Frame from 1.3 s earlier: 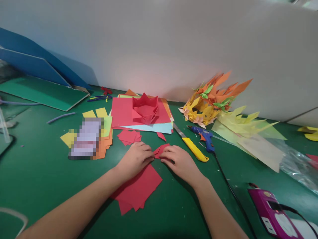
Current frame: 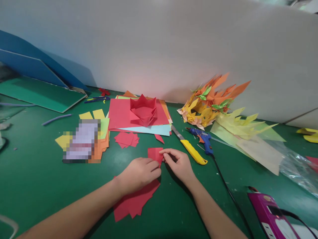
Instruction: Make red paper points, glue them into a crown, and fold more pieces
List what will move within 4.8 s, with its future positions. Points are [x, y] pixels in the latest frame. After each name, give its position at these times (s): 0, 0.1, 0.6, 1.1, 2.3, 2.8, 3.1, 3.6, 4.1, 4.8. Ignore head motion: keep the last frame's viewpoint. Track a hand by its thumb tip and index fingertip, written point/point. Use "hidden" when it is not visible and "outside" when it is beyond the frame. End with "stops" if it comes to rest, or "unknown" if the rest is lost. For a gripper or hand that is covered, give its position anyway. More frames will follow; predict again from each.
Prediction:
left hand: [156, 169]/[154, 174] [157, 170]/[156, 175] [162, 173]/[157, 177] [162, 173]/[158, 175] [158, 167]/[156, 169] [153, 167]/[157, 169] stops
right hand: [164, 154]/[159, 156] [163, 154]/[159, 155] [161, 153]/[159, 144] [161, 153]/[158, 145] [160, 150]/[158, 146] [160, 149]/[158, 151] [159, 150]/[156, 153] [158, 150]/[155, 154] stops

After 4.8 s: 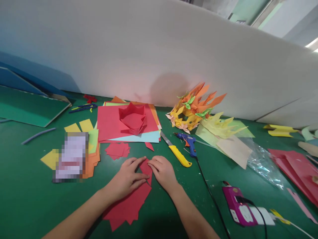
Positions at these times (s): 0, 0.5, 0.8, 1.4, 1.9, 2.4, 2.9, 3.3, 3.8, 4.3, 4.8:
left hand: [144, 177]/[149, 177] [145, 176]/[149, 178] [146, 175]/[149, 177] [145, 175]/[149, 178] [140, 163]/[138, 158] [140, 161]/[141, 158] [144, 161]/[146, 162] [147, 160]/[147, 164] [146, 162]/[148, 164] [143, 165]/[150, 163] [144, 164]/[150, 164]
right hand: [150, 162]/[146, 165] [152, 164]/[146, 164] [156, 164]/[149, 163] [152, 163]/[147, 160] stops

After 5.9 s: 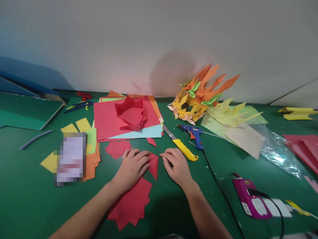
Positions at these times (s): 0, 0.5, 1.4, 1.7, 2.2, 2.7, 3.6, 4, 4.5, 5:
right hand: [164, 157]/[158, 157] [158, 158]/[155, 157] [157, 157]/[155, 159] [157, 158]/[153, 160] [154, 161]/[150, 163] [154, 162]/[151, 164] [154, 162]/[152, 164] [154, 162]/[152, 165] [155, 164]/[152, 164] [158, 164]/[152, 161]

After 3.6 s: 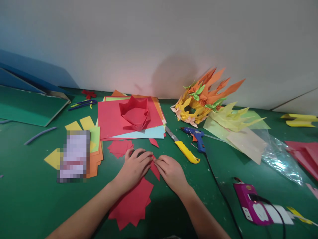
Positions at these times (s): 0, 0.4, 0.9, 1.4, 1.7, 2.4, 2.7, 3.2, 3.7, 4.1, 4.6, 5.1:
small folded red paper piece: [155, 168] [155, 168] [155, 168] [155, 168] [155, 167] [155, 167] [155, 167] [158, 164] [157, 164] [156, 161] stops
right hand: [156, 163]/[153, 165] [156, 163]/[154, 165] [157, 164]/[154, 165] [160, 164]/[154, 161] [160, 161]/[153, 158] [156, 158]/[150, 153] [157, 160]/[151, 154] [166, 166]/[160, 162] [165, 163]/[157, 160] [159, 167]/[156, 162] [157, 166]/[154, 167] [156, 163]/[154, 164]

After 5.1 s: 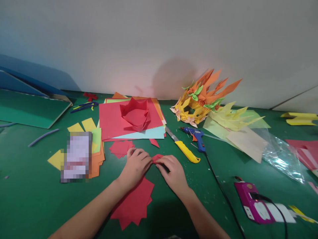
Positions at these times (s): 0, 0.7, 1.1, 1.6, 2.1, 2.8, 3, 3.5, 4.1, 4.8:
left hand: [152, 159]/[152, 162] [150, 157]/[151, 161] [150, 157]/[151, 162] [151, 158]/[152, 161] [149, 157]/[153, 160] [147, 157]/[152, 160] [147, 157]/[152, 159] [147, 161]/[155, 163] [143, 165]/[154, 164] [146, 163]/[153, 165]

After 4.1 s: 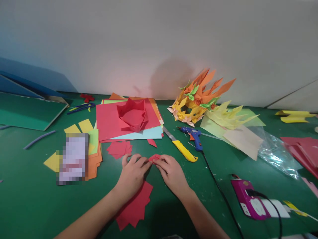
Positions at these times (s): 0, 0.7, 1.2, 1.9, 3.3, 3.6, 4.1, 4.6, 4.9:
left hand: [141, 166]/[151, 164] [144, 163]/[151, 165] [148, 159]/[149, 163] [149, 156]/[146, 161] [145, 157]/[146, 160] [144, 157]/[147, 160] [139, 160]/[149, 160] [147, 159]/[147, 162] [151, 156]/[149, 155]
right hand: [158, 163]/[152, 163] [157, 163]/[153, 165] [157, 161]/[154, 164] [157, 158]/[156, 163] [157, 158]/[157, 162] [157, 158]/[156, 157] [156, 158]/[152, 156] [155, 158]/[153, 161] [155, 156]/[153, 159]

